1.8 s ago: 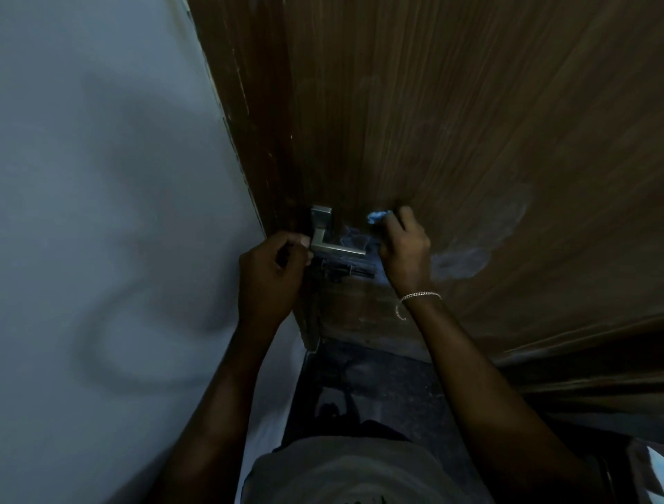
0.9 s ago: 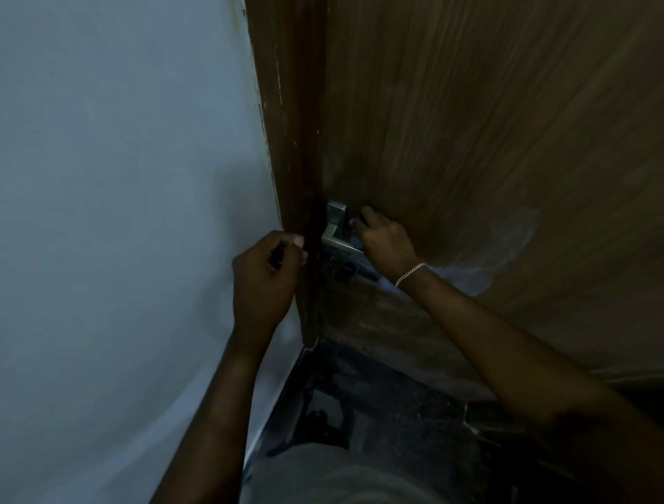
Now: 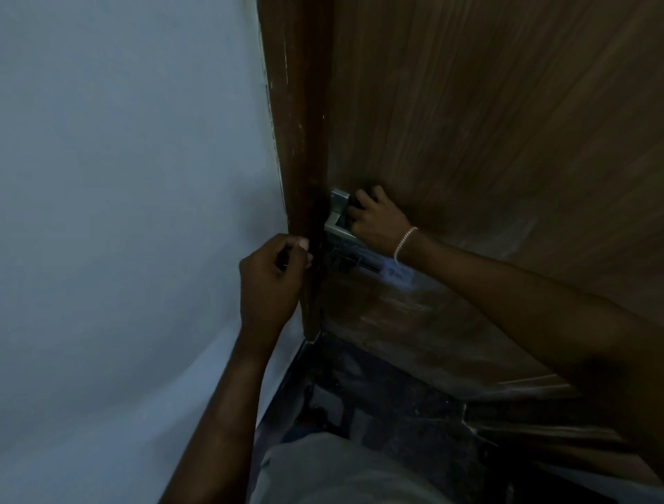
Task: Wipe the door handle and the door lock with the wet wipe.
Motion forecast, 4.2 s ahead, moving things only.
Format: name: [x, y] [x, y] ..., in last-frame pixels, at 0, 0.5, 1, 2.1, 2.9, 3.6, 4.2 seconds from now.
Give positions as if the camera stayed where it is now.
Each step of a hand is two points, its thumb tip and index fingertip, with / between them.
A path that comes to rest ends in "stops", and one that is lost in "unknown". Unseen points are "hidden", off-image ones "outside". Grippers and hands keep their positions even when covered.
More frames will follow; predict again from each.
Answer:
blue wet wipe: [374, 235] [396, 243] [442, 265] [433, 274] [416, 257] [402, 243] [390, 252]
left hand: [298, 243]/[308, 244] [281, 245]/[291, 246] [302, 218]/[310, 219] [335, 229]/[340, 234] [325, 226]/[332, 227] [323, 231]/[330, 231] [318, 228]/[326, 229]
right hand: [376, 239]/[378, 238] [413, 252]/[410, 253] [436, 270]/[442, 270] [429, 273]/[443, 276] [421, 265]/[425, 264] [412, 254]/[410, 252] [401, 262]/[400, 259]

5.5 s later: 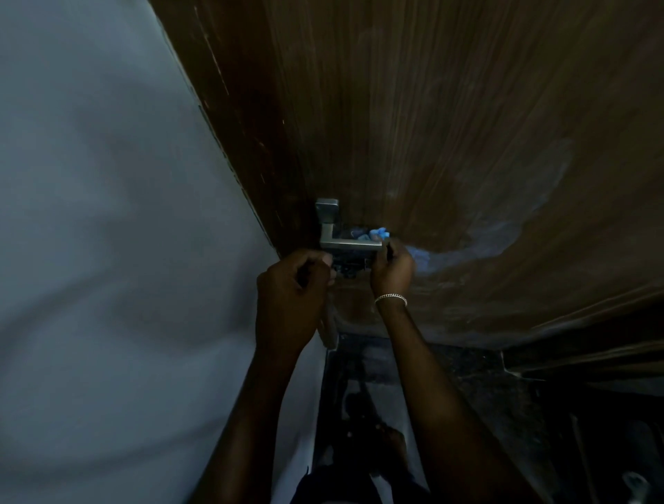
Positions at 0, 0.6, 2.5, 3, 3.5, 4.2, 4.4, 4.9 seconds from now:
blue wet wipe: [378, 234] [375, 230] [348, 232] [360, 245] [372, 257] [375, 254] [421, 257] [420, 261]
left hand: [324, 258]/[333, 254] [316, 257]/[324, 254] [316, 260]/[325, 257] [318, 261]/[326, 258] [319, 261]/[327, 258] [322, 288]/[331, 287] [324, 297]/[332, 295] [329, 300]/[337, 298]
right hand: [384, 243]/[375, 246] [377, 238]/[373, 235] [364, 249]/[369, 242] unknown

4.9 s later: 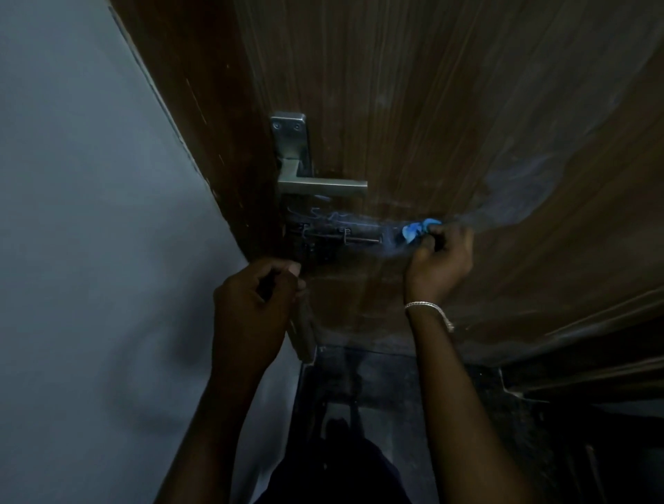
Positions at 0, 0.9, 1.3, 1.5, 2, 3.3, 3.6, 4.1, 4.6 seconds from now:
blue wet wipe: [418, 230] [405, 233] [411, 230] [358, 220] [325, 213] [295, 211] [286, 207] [288, 207] [303, 216]
left hand: [288, 267]/[300, 263] [295, 248]/[306, 247] [284, 242]/[294, 240] [279, 231]/[289, 229] [269, 218]/[280, 219] [276, 245]/[277, 227] [268, 247]/[276, 230] [264, 244]/[274, 229] [263, 248]/[271, 229]
right hand: [432, 243]/[430, 234] [415, 241]/[413, 231] [416, 241]/[416, 230] [356, 232]/[359, 224] [329, 235]/[329, 223] [300, 219]/[304, 215] [292, 218]/[296, 212] [289, 223]/[293, 213] [310, 229]/[314, 219]

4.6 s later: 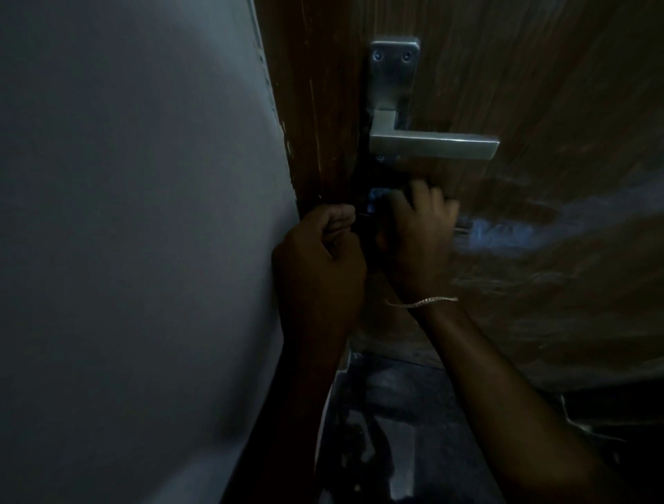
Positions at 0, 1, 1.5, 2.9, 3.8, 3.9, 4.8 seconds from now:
blue wet wipe: [378, 196] [512, 236] [482, 238] [478, 232] [476, 206] [439, 201] hidden
left hand: [336, 229]/[347, 206] [371, 263]/[383, 245] [386, 260]/[400, 249] [371, 266]/[390, 256] [366, 265]/[392, 252] [371, 263]/[397, 252] [381, 266]/[401, 257]
right hand: [385, 212]/[391, 201] [524, 243]/[521, 234] [492, 246]/[488, 239] [474, 234]/[505, 239] [488, 213]/[487, 203] [453, 213]/[448, 200] [379, 214]/[371, 191]

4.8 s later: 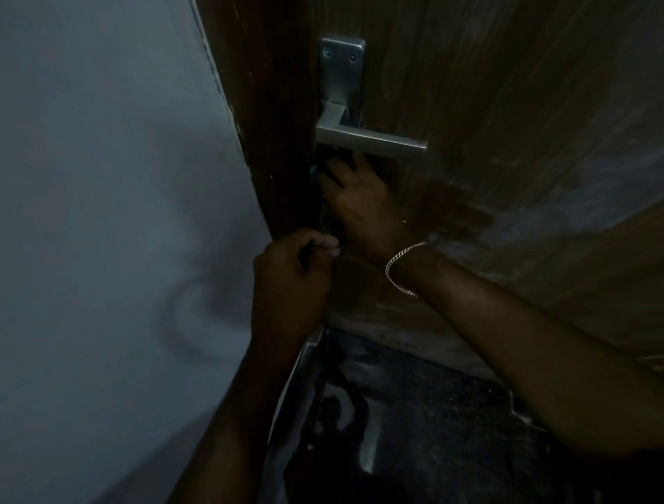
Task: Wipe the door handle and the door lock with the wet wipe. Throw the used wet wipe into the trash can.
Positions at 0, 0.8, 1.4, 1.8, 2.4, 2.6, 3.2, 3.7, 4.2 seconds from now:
blue wet wipe: hidden [374, 208] [408, 218] [390, 228] [473, 249] [413, 228] [364, 324] hidden hidden
left hand: [320, 248]/[340, 242] [286, 256]/[303, 250] [275, 251]/[290, 243] [286, 245]/[298, 241] [282, 240]/[300, 232] [307, 237]/[321, 232] [381, 354]/[367, 328] unknown
right hand: [336, 200]/[331, 177] [394, 209]/[396, 198] [396, 234]/[393, 233] [382, 237]/[384, 236] [455, 257]/[468, 253] [412, 242]/[414, 237] [387, 340]/[384, 338] unknown

